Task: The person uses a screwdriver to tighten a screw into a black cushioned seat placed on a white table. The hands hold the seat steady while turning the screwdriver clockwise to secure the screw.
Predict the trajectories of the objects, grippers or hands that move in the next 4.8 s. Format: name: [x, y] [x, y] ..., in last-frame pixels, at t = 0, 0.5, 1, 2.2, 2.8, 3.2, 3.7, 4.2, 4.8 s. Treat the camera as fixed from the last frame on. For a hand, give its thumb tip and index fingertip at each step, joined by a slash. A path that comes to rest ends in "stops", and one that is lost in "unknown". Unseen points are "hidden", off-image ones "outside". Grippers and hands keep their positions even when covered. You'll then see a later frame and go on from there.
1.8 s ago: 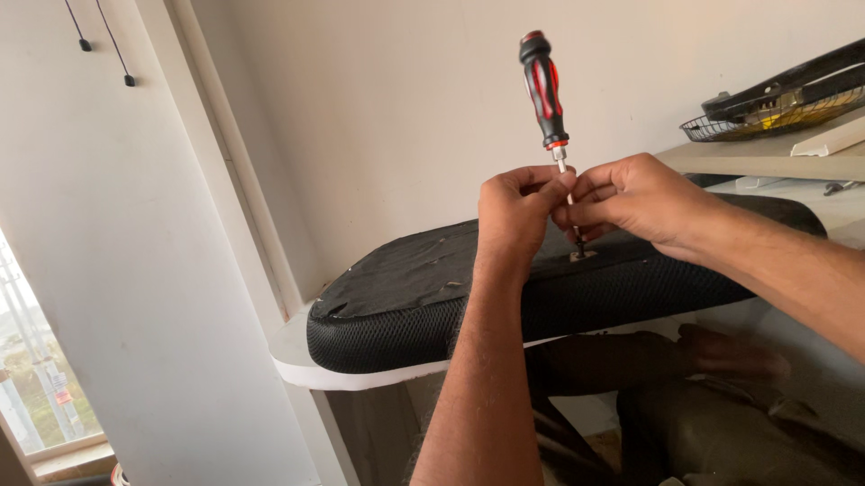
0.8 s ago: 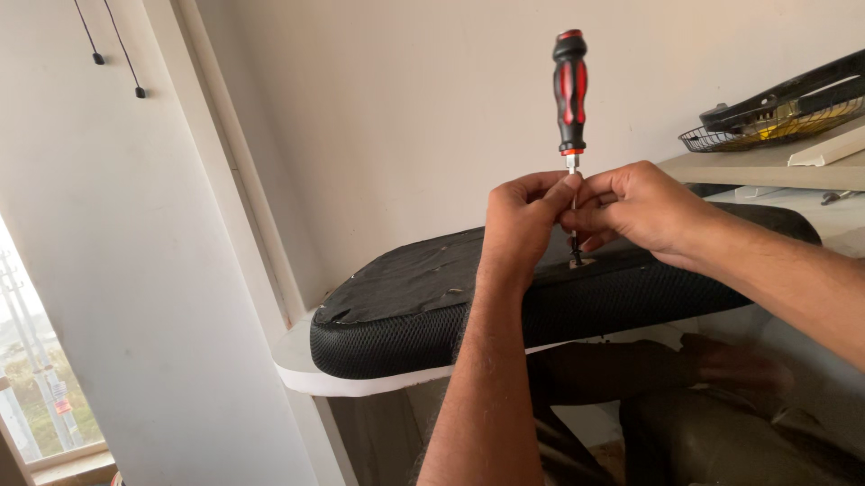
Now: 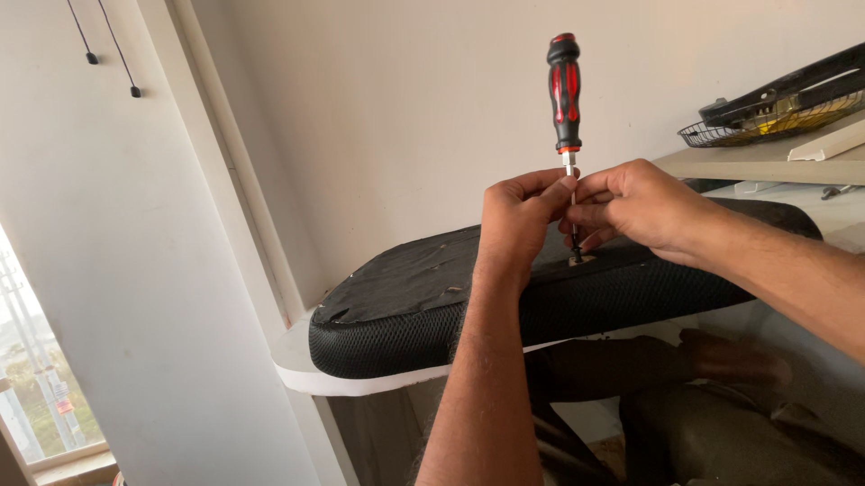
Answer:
red and black screwdriver: [568, 130] [542, 134] [551, 129] [559, 125] [563, 123] [557, 123] [556, 121] [558, 119] [566, 119]
right hand: [570, 211]/[557, 213] [566, 216]/[561, 218] [568, 210]/[558, 212] [570, 208]/[557, 207] [570, 203]/[564, 197] [576, 186]/[557, 197] [795, 36]/[730, 90] [578, 200]/[564, 194] [568, 202]/[555, 213]

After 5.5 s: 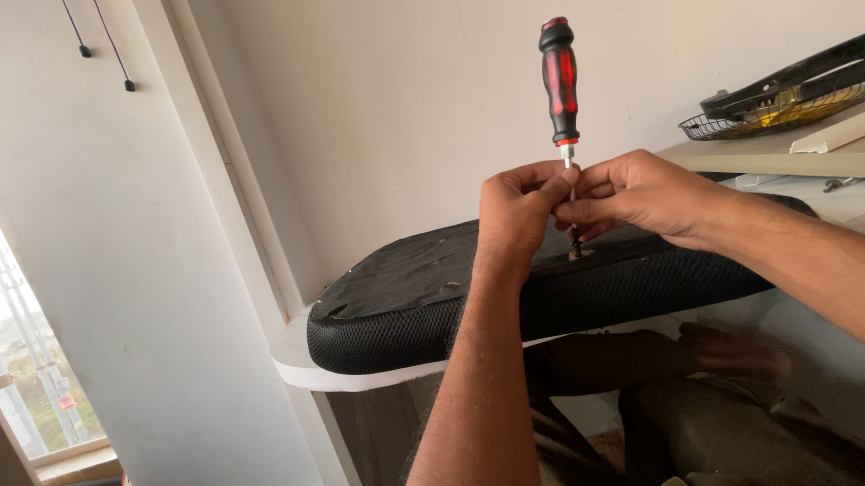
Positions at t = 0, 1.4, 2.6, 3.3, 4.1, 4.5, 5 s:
red and black screwdriver: [564, 119] [553, 123] [559, 126] [581, 114] [578, 122] stops
left hand: [574, 170]/[573, 173] [574, 168]/[578, 175] [571, 176]/[565, 181] [596, 247]/[575, 243] [591, 250]/[570, 266] stops
right hand: [569, 209]/[557, 211] [572, 206]/[555, 213] [570, 212]/[554, 206] [574, 102]/[568, 100] [570, 133]/[550, 124] [572, 132]/[560, 127] [556, 139]/[559, 137]

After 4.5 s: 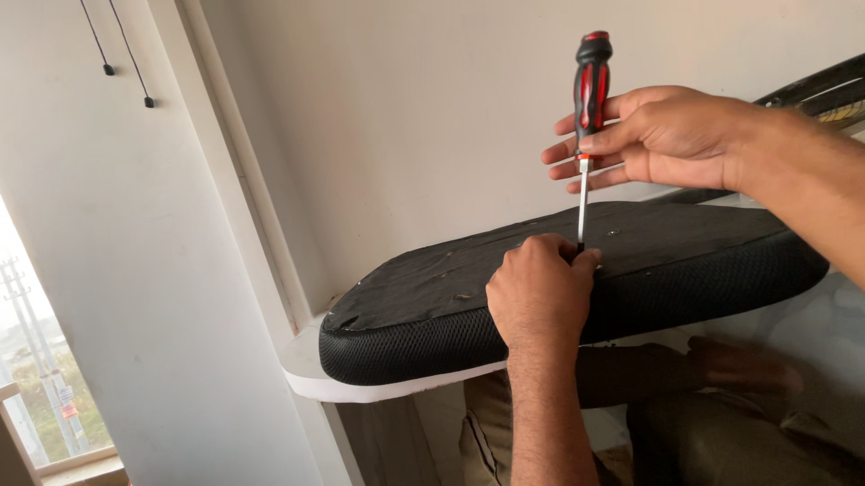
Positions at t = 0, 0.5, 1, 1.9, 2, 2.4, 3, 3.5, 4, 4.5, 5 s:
red and black screwdriver: [588, 132] [589, 128] [606, 129] [577, 129] [585, 128] [601, 128] [587, 126] [606, 131] [594, 124] [609, 128] [592, 124]
right hand: [577, 139]/[565, 134] [561, 145]/[564, 144] [572, 144]/[581, 142] [567, 147]/[556, 139] [570, 147]/[574, 138] [568, 139]/[579, 141] [574, 137]/[576, 136] [578, 132]/[570, 134] [583, 137]/[575, 132] [580, 133]/[587, 130] [580, 140]/[567, 128]

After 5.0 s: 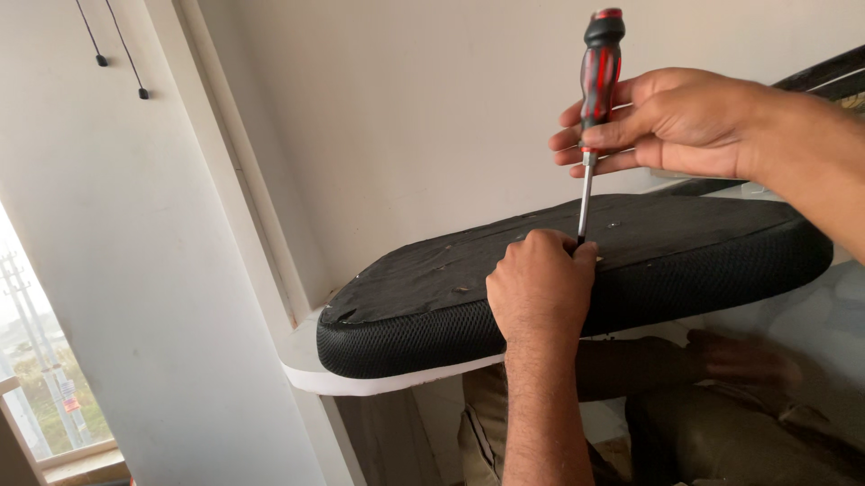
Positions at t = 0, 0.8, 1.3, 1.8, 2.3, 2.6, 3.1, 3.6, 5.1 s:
red and black screwdriver: [595, 119] [604, 120] [605, 123] [594, 118] [614, 124] [621, 125] [601, 121] [616, 123] [606, 119]
right hand: [582, 135]/[569, 123] [583, 132]/[587, 133] [591, 128]/[584, 129] [583, 137]/[586, 129] [590, 131]/[587, 131] [591, 132]/[589, 138] [589, 133]/[583, 132] stops

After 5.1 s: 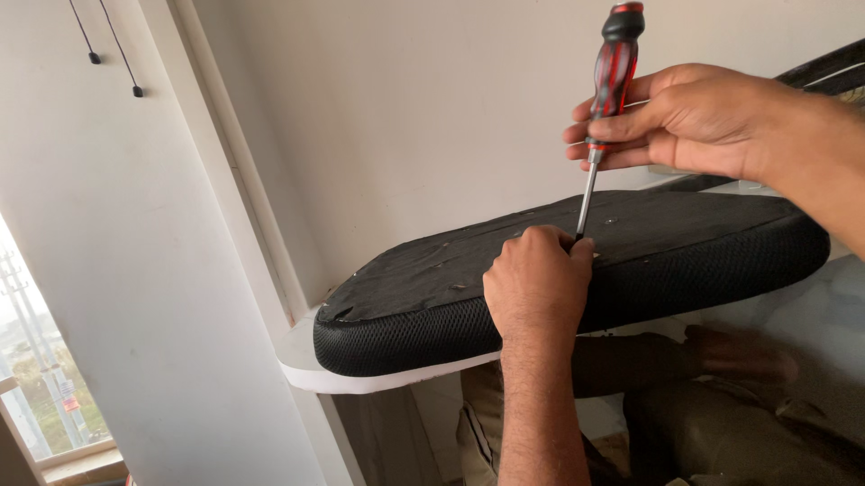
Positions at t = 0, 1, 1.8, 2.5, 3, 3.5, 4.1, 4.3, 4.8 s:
red and black screwdriver: [604, 115] [600, 119] [618, 118] [609, 119] [609, 120] [616, 119] [606, 118] [625, 126] [601, 117]
right hand: [593, 126]/[580, 126] [594, 128]/[581, 120] [599, 132]/[602, 135] [590, 131]/[592, 134] [591, 124]/[584, 123] [598, 125]/[596, 129] [596, 135]/[587, 130] [596, 129]/[596, 135] [592, 132]/[579, 126]

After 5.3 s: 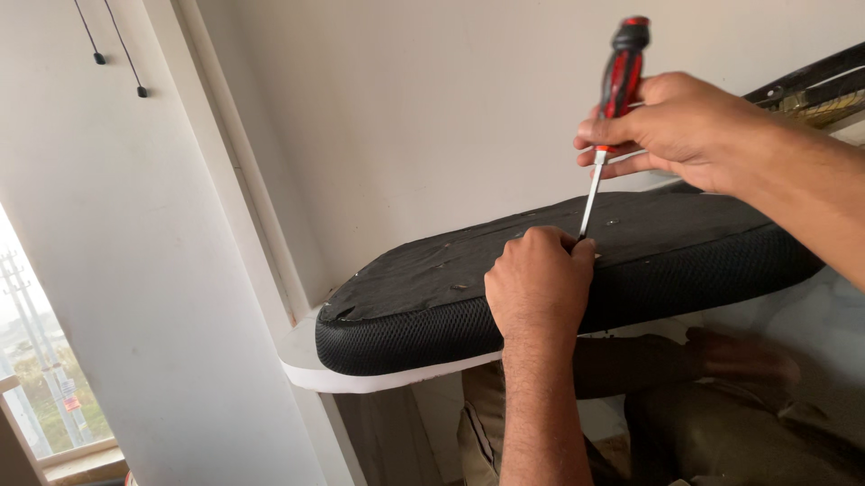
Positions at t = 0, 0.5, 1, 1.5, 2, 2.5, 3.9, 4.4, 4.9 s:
red and black screwdriver: [610, 120] [600, 120] [615, 123] [608, 124] [604, 118] [619, 123] [626, 126] [613, 122] [620, 122]

